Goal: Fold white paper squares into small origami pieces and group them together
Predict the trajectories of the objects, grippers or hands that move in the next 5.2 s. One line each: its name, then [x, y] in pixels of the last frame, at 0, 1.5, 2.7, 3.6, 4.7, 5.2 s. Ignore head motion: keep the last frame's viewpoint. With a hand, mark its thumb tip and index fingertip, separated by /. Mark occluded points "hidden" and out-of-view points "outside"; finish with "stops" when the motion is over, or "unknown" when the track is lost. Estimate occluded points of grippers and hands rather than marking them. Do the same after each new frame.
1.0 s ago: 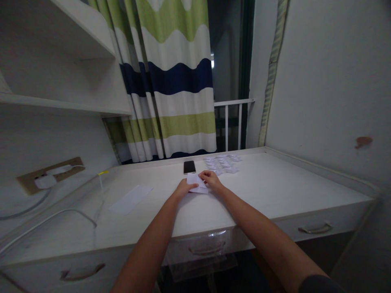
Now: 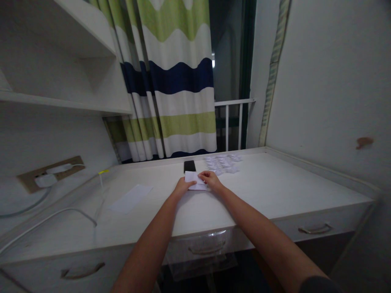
folded white paper: [195, 181] [190, 177] [198, 184] [197, 187] [199, 189] [200, 190]
left hand: [197, 182]/[195, 178] [191, 177]/[189, 175] [196, 178]/[198, 174] [198, 179]/[198, 176] [202, 184]/[197, 188] [202, 184]/[196, 189]

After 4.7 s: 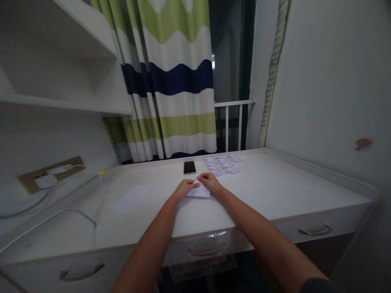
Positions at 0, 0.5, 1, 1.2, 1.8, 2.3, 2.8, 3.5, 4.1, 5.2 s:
folded white paper: [199, 190] [200, 191] [200, 190] [200, 190] [200, 190] [200, 187] [201, 186] [201, 186] [201, 190] [195, 182]
left hand: [201, 185]/[196, 189] [202, 185]/[196, 190] [201, 185]/[195, 191] [202, 185]/[195, 190] [202, 184]/[196, 190] [198, 180]/[199, 186] [197, 178]/[198, 186] [197, 178]/[196, 185] [201, 186]/[199, 188] [193, 179]/[195, 178]

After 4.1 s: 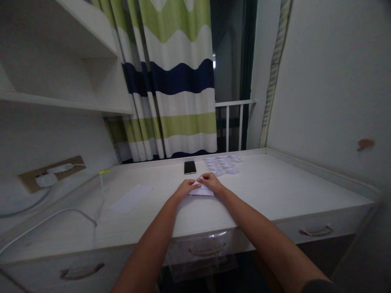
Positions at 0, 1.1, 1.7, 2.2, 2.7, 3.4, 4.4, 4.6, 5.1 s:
folded white paper: [202, 190] [195, 182] [197, 180] [197, 176] stops
left hand: [201, 185]/[199, 188] [193, 179]/[195, 177] [195, 177]/[197, 177] [194, 175]/[195, 177] [193, 174]/[195, 176] [195, 176]/[192, 171] [195, 178]/[194, 177] stops
right hand: [197, 180]/[200, 184] [199, 185]/[197, 178] [199, 176]/[199, 179] [201, 173]/[201, 176] [201, 173]/[203, 174] [201, 173]/[204, 173] [198, 178]/[198, 180] stops

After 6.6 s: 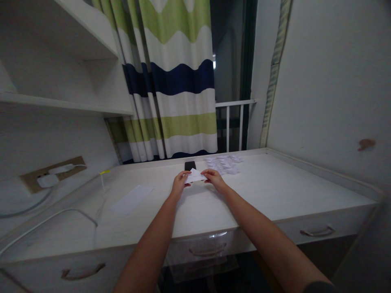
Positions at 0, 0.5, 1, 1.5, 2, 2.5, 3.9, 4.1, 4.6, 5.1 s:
folded white paper: [195, 176] [194, 176] [194, 175] [195, 176] [197, 178] [199, 179] [198, 178] [198, 178] [199, 180] [198, 184]
left hand: [189, 175]/[191, 173] [188, 174]/[190, 174] [190, 176]/[189, 168] [194, 179]/[194, 174] [195, 180]/[195, 174] [195, 180]/[196, 175] [192, 179]/[193, 176] [192, 179]/[193, 177] [193, 179]/[195, 180] [197, 182]/[198, 185]

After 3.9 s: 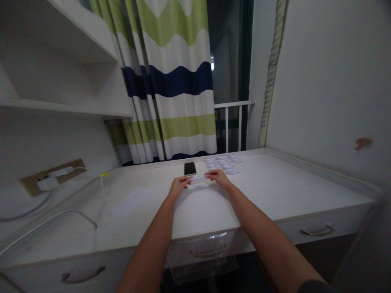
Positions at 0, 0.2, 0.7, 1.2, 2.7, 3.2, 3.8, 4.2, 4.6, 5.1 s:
left hand: [192, 180]/[193, 177] [192, 180]/[192, 178] [193, 181]/[194, 181] [197, 183]/[197, 186] [197, 181]/[197, 187] [194, 180]/[195, 183] [194, 179]/[194, 183] [192, 177]/[193, 180] [192, 177]/[191, 178] [195, 181]/[195, 182]
right hand: [206, 177]/[204, 175] [206, 176]/[205, 176] [206, 177]/[206, 176] [202, 180]/[201, 180] [201, 181]/[200, 183] [202, 179]/[202, 180] [202, 178]/[202, 179] [203, 175]/[203, 177] [202, 176]/[201, 177] [200, 178]/[200, 179]

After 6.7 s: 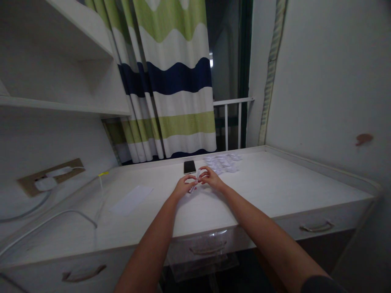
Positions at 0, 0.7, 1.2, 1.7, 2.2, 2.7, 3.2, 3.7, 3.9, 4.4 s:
left hand: [199, 182]/[196, 180] [196, 180]/[192, 178] [197, 181]/[194, 179] [193, 183]/[193, 176] [196, 182]/[197, 178] [196, 182]/[198, 179] [197, 183]/[199, 178] [197, 183]/[200, 178] [197, 181]/[198, 175] [189, 177]/[192, 171]
right hand: [198, 180]/[200, 171] [199, 180]/[198, 170] [198, 180]/[198, 175] [199, 182]/[196, 176] [198, 181]/[197, 178] [199, 180]/[197, 179] [200, 179]/[200, 178] [199, 179]/[200, 177] [200, 177]/[200, 176] [198, 175]/[196, 172]

